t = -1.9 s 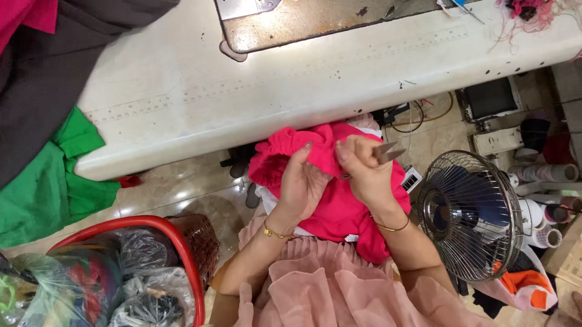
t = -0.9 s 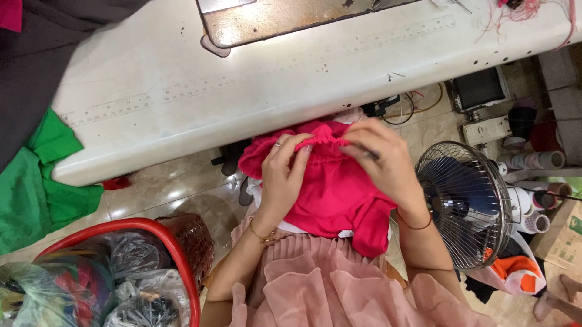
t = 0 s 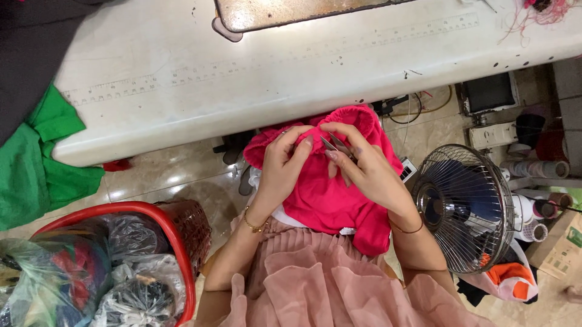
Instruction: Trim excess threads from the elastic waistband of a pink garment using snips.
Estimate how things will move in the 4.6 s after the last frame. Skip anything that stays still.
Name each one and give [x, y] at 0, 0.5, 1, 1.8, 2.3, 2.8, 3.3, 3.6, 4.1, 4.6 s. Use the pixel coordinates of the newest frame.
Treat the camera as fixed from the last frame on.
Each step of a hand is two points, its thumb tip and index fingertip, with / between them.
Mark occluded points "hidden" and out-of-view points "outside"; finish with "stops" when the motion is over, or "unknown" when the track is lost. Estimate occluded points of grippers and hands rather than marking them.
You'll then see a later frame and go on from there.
pink garment with elastic waistband: [323, 174] [322, 175] [324, 175] [330, 178] [331, 183] [332, 181] [337, 174] [331, 167] [335, 174] [337, 171]
metal thread snips: [344, 151] [343, 150] [374, 141] [374, 152] [355, 175] [376, 167] [380, 158] [390, 157] [389, 152] [398, 144]
left hand: [309, 140]/[313, 130] [310, 141]/[313, 131] [310, 142]/[315, 133] [319, 151]/[320, 155] [329, 180]/[309, 184] [310, 165]/[306, 168] [298, 152]/[293, 147] [353, 200]/[358, 189] [319, 136]/[332, 148] [328, 139]/[341, 141]
right hand: [330, 154]/[325, 125] [330, 152]/[324, 127] [356, 135]/[353, 122] [355, 144]/[358, 145] [349, 167]/[337, 170] [383, 166]/[357, 159] [372, 145]/[379, 141] [377, 144]/[386, 142] [373, 149]/[380, 134] [380, 129]/[381, 133]

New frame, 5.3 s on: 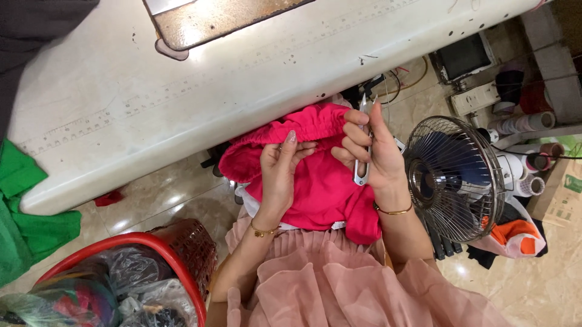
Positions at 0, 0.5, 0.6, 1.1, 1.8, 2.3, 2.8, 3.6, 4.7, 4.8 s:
metal thread snips: [364, 144] [363, 143] [363, 143] [330, 153] [325, 154] [360, 145] [342, 150] [344, 157] [367, 135] [359, 127]
left hand: [292, 136]/[300, 135] [292, 138]/[302, 135] [292, 137]/[301, 135] [296, 139]/[307, 136] [296, 141]/[308, 140] [296, 140]/[307, 140] [303, 144]/[304, 138] [283, 144]/[297, 139] [313, 146]/[313, 137] [316, 145]/[316, 141]
right hand: [379, 103]/[366, 125] [369, 109]/[362, 123] [369, 109]/[360, 123] [321, 155]/[316, 133] [317, 158]/[316, 134] [343, 138]/[341, 127] [319, 143]/[324, 139] [345, 128]/[340, 128] [344, 134]/[350, 126] [341, 128]/[346, 121]

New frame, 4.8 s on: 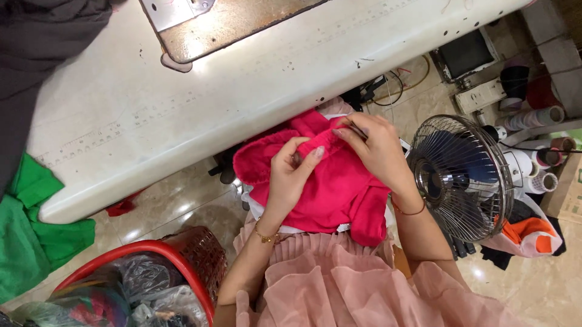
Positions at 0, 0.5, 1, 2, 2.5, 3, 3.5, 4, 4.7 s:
pink garment with elastic waistband: [323, 177] [318, 178] [312, 181] [322, 178] [316, 184] [311, 192] [309, 188] [302, 176] [302, 181]
metal thread snips: [356, 131] [337, 149] [329, 152] [345, 149] [343, 151] [339, 176] [331, 153] [348, 157] [351, 148]
left hand: [315, 150]/[315, 146] [301, 146]/[307, 136] [298, 142]/[305, 137] [310, 146]/[311, 144] [306, 152]/[306, 162] [290, 153]/[303, 152] [283, 168]/[284, 168] [295, 179]/[298, 177] [286, 149]/[298, 156]
right hand: [338, 133]/[343, 126] [332, 151]/[321, 126] [324, 154]/[316, 127] [325, 144]/[330, 137] [333, 142]/[334, 144] [332, 159]/[337, 154] [314, 158]/[317, 142] [333, 146]/[339, 148] [342, 148]/[344, 122]

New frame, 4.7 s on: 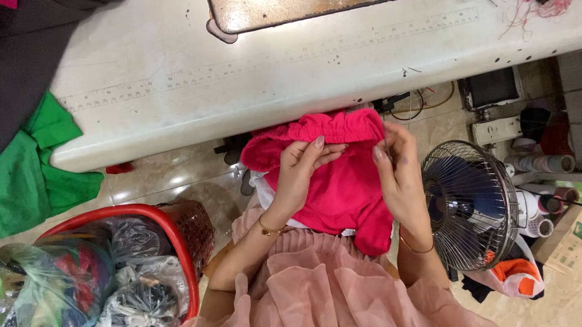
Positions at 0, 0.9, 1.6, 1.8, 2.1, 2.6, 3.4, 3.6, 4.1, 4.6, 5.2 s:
metal thread snips: [387, 153] [348, 155] [366, 155] [362, 156] [380, 154] [374, 168] [385, 163] [383, 146] [361, 160] [384, 155] [375, 156]
left hand: [317, 141]/[327, 150] [323, 148]/[335, 151] [328, 153]/[332, 163] [329, 150]/[335, 157] [325, 145]/[329, 156] [310, 141]/[321, 138] [334, 151]/[338, 141] [334, 147]/[338, 150] [325, 141]/[332, 139] [325, 143]/[333, 143] [333, 148]/[329, 138]
right hand: [377, 151]/[385, 125] [342, 159]/[343, 134] [346, 149]/[355, 145] [346, 151]/[354, 145] [361, 144]/[365, 148] [383, 150]/[372, 156] [366, 156]/[366, 149] [368, 140]/[376, 121] [359, 165]/[356, 150] [379, 154]/[377, 143] [354, 146]/[362, 141]

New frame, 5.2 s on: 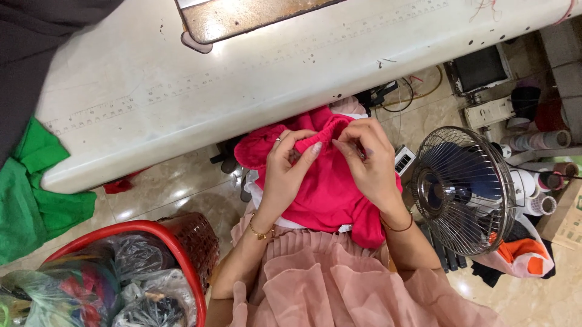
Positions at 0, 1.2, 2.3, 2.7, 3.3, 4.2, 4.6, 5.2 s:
pink garment with elastic waistband: [323, 174] [321, 175] [317, 181] [319, 181] [327, 174] [330, 177] [330, 174] [334, 165]
metal thread snips: [359, 150] [357, 152] [350, 158] [350, 182] [383, 158] [377, 165] [369, 161] [398, 145]
left hand: [317, 146]/[313, 137] [312, 140]/[314, 141] [321, 154]/[314, 164] [313, 163]/[320, 165] [315, 145]/[312, 148] [314, 139]/[312, 151] [319, 149]/[314, 147] [285, 144]/[277, 154]
right hand: [338, 142]/[345, 136] [330, 149]/[339, 134] [341, 148]/[343, 148] [350, 168]/[347, 173] [376, 146]/[373, 148] [355, 163]/[375, 173] [333, 179]/[354, 138] [395, 138]/[401, 133]

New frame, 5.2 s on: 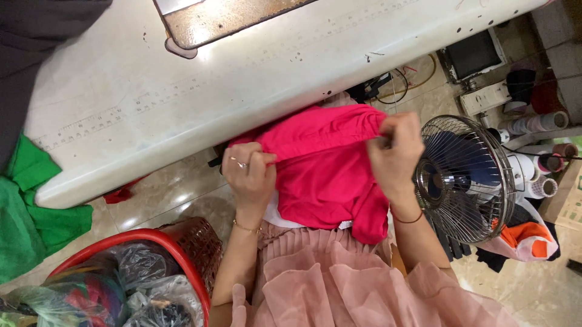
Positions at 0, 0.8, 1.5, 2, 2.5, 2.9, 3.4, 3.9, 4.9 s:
metal thread snips: [385, 142] [397, 155] [336, 164] [327, 155] [346, 160] [356, 153] [344, 151] [340, 152] [348, 152]
left hand: [273, 148]/[265, 158] [297, 147]/[306, 149] [305, 147]/[306, 147] [299, 147]/[308, 150] [301, 148]/[313, 148] [300, 148]/[308, 153] [298, 146]/[303, 143] [303, 143]/[308, 143] [303, 144]/[311, 143]
right hand: [382, 135]/[386, 130] [384, 145]/[392, 142] [333, 171]/[320, 145] [321, 158]/[314, 136] [340, 148]/[337, 128] [332, 150]/[337, 131] [324, 150]/[330, 145] [313, 158]/[326, 135] [347, 126]/[343, 135]

